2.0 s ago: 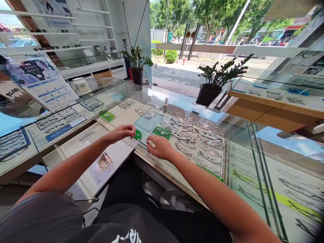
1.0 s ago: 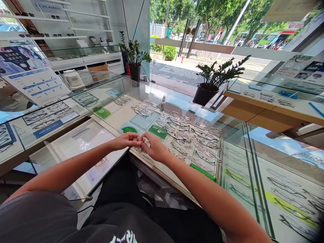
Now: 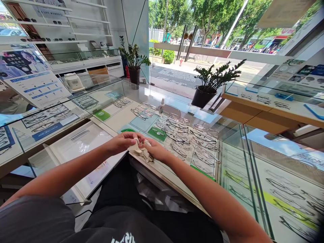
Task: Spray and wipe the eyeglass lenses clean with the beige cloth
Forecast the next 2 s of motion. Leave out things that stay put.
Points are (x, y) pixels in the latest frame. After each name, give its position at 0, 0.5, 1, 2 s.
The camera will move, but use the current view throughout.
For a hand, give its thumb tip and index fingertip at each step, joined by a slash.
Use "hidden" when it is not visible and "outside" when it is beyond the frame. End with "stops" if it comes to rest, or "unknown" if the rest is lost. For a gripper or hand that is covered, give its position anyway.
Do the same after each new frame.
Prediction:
beige cleaning cloth: (142, 153) (143, 153) (138, 158) (111, 125)
left hand: (136, 142)/(134, 144) (135, 145)/(138, 146) (131, 160)/(127, 161) (108, 118)/(105, 121)
right hand: (136, 146)/(137, 146) (135, 150)/(141, 152) (137, 156)/(139, 155) (143, 145)/(146, 148)

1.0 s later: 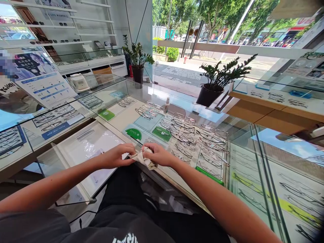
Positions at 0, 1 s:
beige cleaning cloth: (143, 159) (115, 125)
left hand: (136, 160)/(132, 162) (113, 118)/(109, 121)
right hand: (141, 157)/(144, 155) (148, 145)/(151, 148)

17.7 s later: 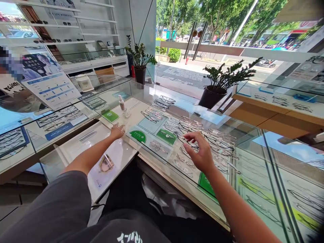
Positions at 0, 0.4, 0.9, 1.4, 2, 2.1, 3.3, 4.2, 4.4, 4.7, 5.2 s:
beige cleaning cloth: (122, 128) (121, 121) (105, 153) (195, 135) (220, 150) (208, 140) (191, 147) (185, 135) (185, 133) stops
thin metal-framed eyeglasses: hidden hidden (186, 141) (196, 152) (244, 135) (235, 146) (246, 119) (215, 118) (211, 119) (209, 121) (209, 122)
left hand: (124, 131)/(123, 127) (123, 130)/(120, 127) (103, 137)/(104, 132) (198, 114)/(220, 84) (240, 132)/(230, 136) (227, 130)/(216, 133) (219, 136)/(214, 137) (212, 125)/(204, 123) (207, 124)/(199, 123) (203, 124)/(198, 123) (201, 129)/(196, 126)
right hand: (184, 143)/(183, 138) (184, 143)/(182, 138) (182, 141)/(181, 138) (189, 157)/(185, 149) (237, 137)/(240, 148) (244, 143)/(239, 153) (256, 121)/(241, 124) (214, 123)/(212, 125) (213, 124)/(209, 127) (214, 125)/(211, 128) (214, 127)/(211, 129)

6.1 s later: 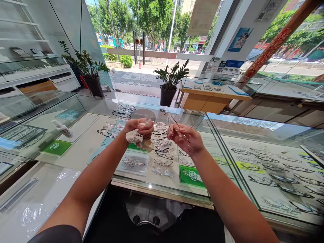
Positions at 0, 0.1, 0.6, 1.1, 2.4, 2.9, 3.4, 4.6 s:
beige cleaning cloth: (139, 140) (139, 140) (144, 139) (149, 141) (148, 136) (142, 132) (142, 122) (140, 124)
small white spray bottle: (63, 129) (63, 129) (63, 129) (63, 129) (63, 129) (63, 129) (63, 129) (105, 102)
thin metal-framed eyeglasses: (175, 130) (174, 129) (193, 114) (175, 117) (185, 118) (199, 109) (192, 111) (199, 108)
left hand: (142, 128)/(139, 127) (143, 128)/(140, 127) (154, 120)/(148, 123) (162, 123)/(158, 127) (158, 118)/(153, 119) (151, 114)/(148, 117) (141, 109)/(141, 111) (118, 105)/(111, 107)
right hand: (178, 129)/(180, 134) (177, 130)/(180, 135) (194, 116)/(192, 122) (176, 124)/(177, 126) (184, 120)/(184, 120) (200, 111)/(200, 111) (194, 112)/(194, 112) (200, 109)/(199, 109)

